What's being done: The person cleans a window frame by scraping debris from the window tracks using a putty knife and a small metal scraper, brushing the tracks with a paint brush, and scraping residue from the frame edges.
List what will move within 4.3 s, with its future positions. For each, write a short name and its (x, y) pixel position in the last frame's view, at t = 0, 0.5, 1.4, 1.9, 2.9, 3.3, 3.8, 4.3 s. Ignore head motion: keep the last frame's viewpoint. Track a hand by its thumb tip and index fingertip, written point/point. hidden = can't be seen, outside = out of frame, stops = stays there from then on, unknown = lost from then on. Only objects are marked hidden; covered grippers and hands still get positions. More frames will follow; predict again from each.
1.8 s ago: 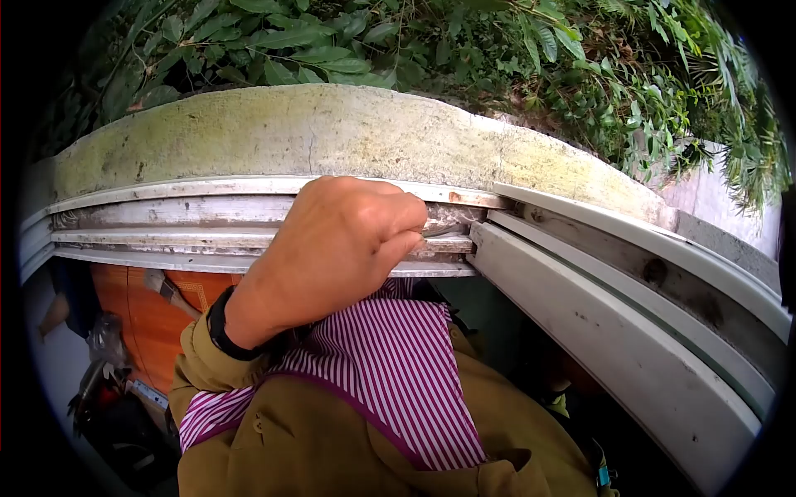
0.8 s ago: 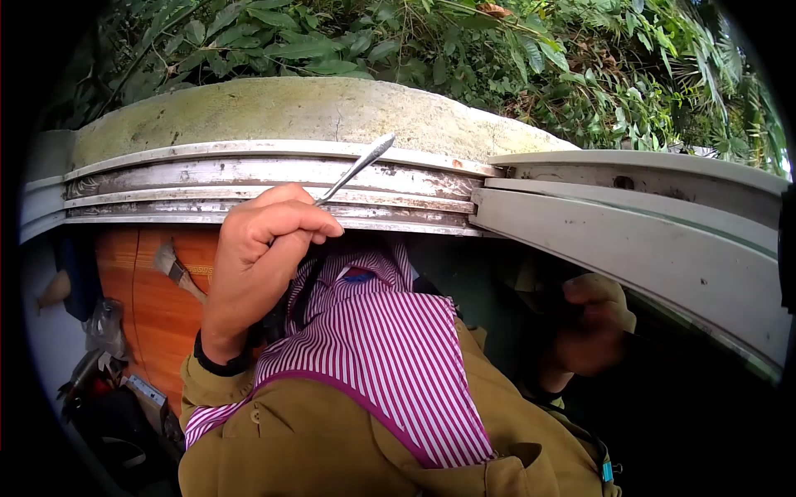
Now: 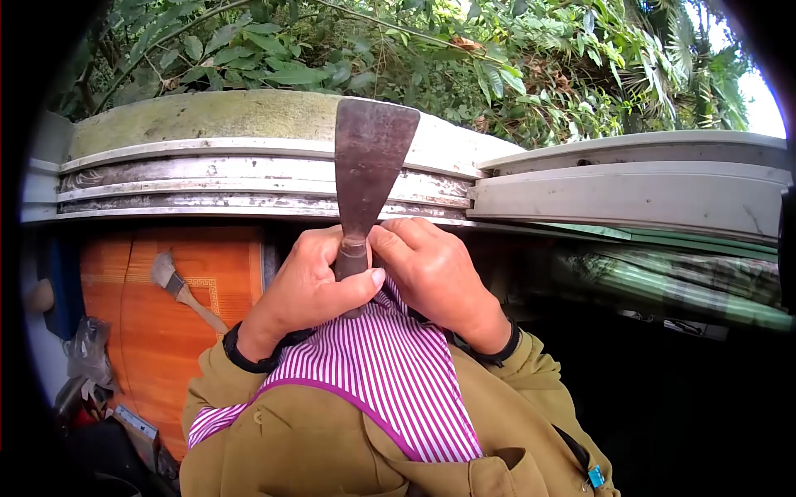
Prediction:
wide-blade putty knife: (366, 193) (379, 177) (221, 139) (231, 142) (238, 137) (218, 131) (221, 131) (230, 131)
thin silver metal scraper: hidden hidden (456, 159) (441, 149) (441, 160) (448, 158) (483, 161) hidden
left hand: (374, 280)/(360, 274) (360, 258)/(348, 245) (255, 179)/(263, 143) (252, 178)/(264, 143) (258, 180)/(266, 142) (261, 167)/(262, 152) (268, 165)/(267, 146) (272, 165)/(270, 143)
right hand: (394, 257)/(378, 230) (377, 234)/(361, 208) (448, 149)/(454, 143) (432, 147)/(441, 147) (441, 150)/(448, 143) (447, 154)/(451, 145) (465, 165)/(472, 157) (446, 203)/(441, 195)

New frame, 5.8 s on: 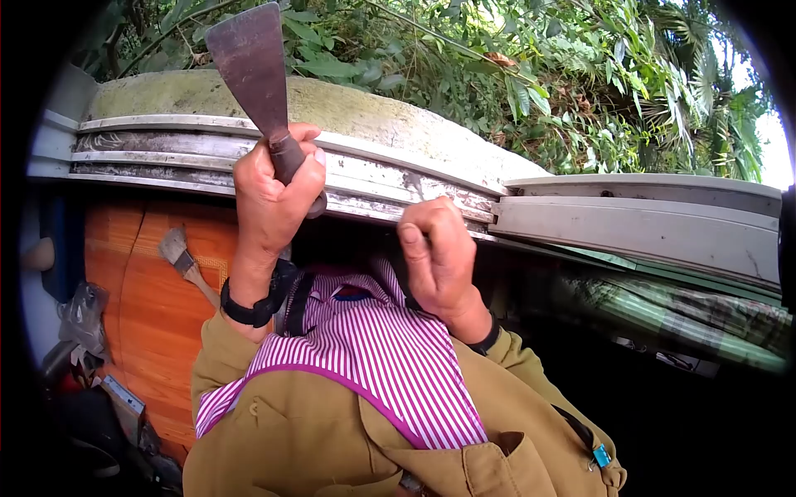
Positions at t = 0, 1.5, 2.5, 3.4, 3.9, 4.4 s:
wide-blade putty knife: (266, 109) (224, 250) stops
thin silver metal scraper: (417, 190) (439, 171) (513, 198) (528, 254) (521, 250) (515, 247)
left hand: (318, 155)/(314, 136) (259, 270)/(257, 261) stops
right hand: (403, 226)/(409, 230) (496, 154)/(481, 170) (531, 203)/(550, 182) (547, 265)/(554, 254) (562, 260)/(565, 249) (520, 260)/(523, 258)

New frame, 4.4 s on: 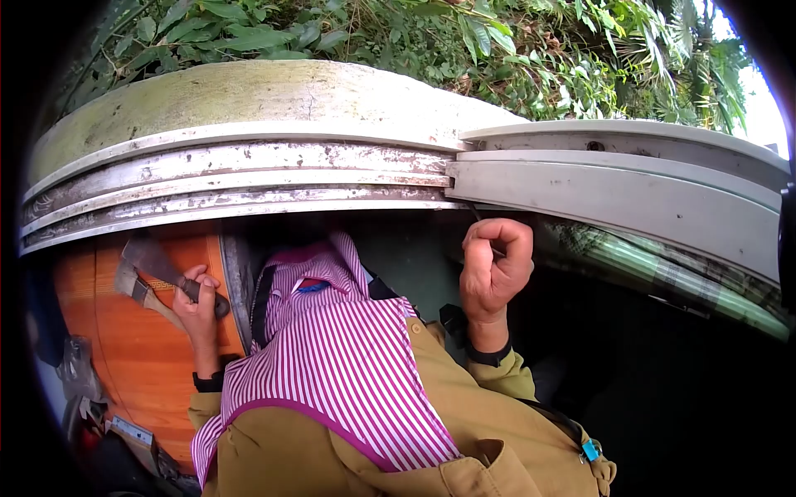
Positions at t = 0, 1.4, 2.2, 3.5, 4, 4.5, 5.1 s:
thin silver metal scraper: (479, 219) hidden hidden (445, 169) (416, 206) (449, 203) (433, 173)
right hand: (486, 233)/(490, 231) (563, 218)/(567, 217) (506, 230)/(507, 227) (447, 189)/(450, 181) (434, 224)/(432, 211) (464, 187)/(465, 169) (446, 166)/(446, 156)

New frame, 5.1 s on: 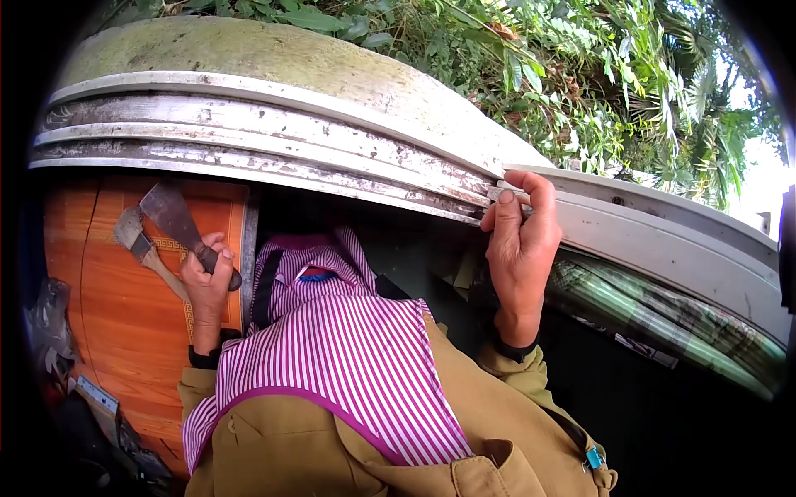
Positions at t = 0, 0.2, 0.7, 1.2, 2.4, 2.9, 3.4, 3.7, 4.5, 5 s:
wide-blade putty knife: (185, 231) (185, 231) (186, 230) (185, 232) (187, 230) (187, 229) (188, 230) (190, 228) (195, 218) (191, 220)
thin silver metal scraper: (496, 195) (466, 199) (482, 216) (494, 213) (481, 217) (488, 217) (487, 227) (475, 211) (504, 244) (520, 264)
right hand: (509, 191)/(509, 183) (503, 172)/(499, 164) (498, 206)/(499, 197) (503, 213)/(510, 203) (496, 227)/(502, 219) (502, 217)/(505, 212) (494, 234)/(499, 224) (458, 215)/(471, 205) (450, 179)/(463, 174) (542, 264)/(551, 260)

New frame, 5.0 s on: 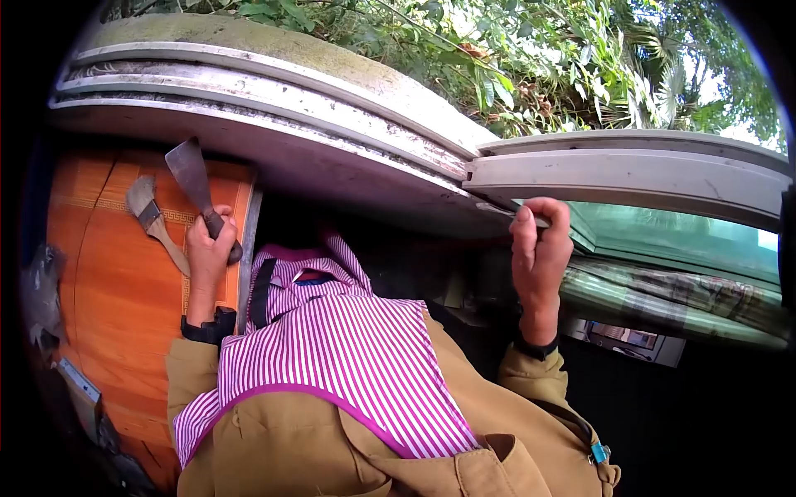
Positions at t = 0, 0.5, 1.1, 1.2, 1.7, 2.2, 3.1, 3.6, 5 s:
thin silver metal scraper: (504, 211) (525, 218) (512, 213) (514, 213) (533, 219) (526, 219) (506, 207) (507, 205) (556, 219)
right hand: (522, 206)/(530, 204) (547, 218)/(543, 220) (536, 212)/(526, 214) (537, 213)/(528, 214) (548, 216)/(540, 219) (549, 218)/(540, 221) (525, 203)/(518, 207) (539, 202)/(529, 211) (545, 202)/(542, 206)

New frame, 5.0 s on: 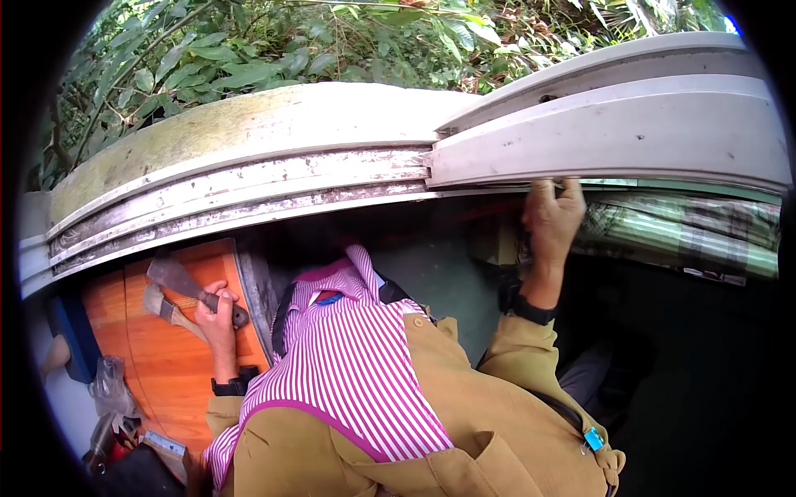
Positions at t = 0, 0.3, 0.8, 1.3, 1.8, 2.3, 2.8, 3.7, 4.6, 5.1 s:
thin silver metal scraper: (557, 184) (529, 182) (529, 208) (486, 199) (434, 191) (391, 188) (421, 180) (407, 194) (350, 210) (408, 211)
right hand: (535, 167)/(535, 170) (509, 164)/(508, 175) (553, 218)/(552, 205) (479, 192)/(496, 209) (445, 192)/(467, 215) (408, 194)/(433, 209) (408, 178)/(413, 171) (393, 188)/(399, 189) (340, 213)/(352, 215) (409, 220)/(420, 223)

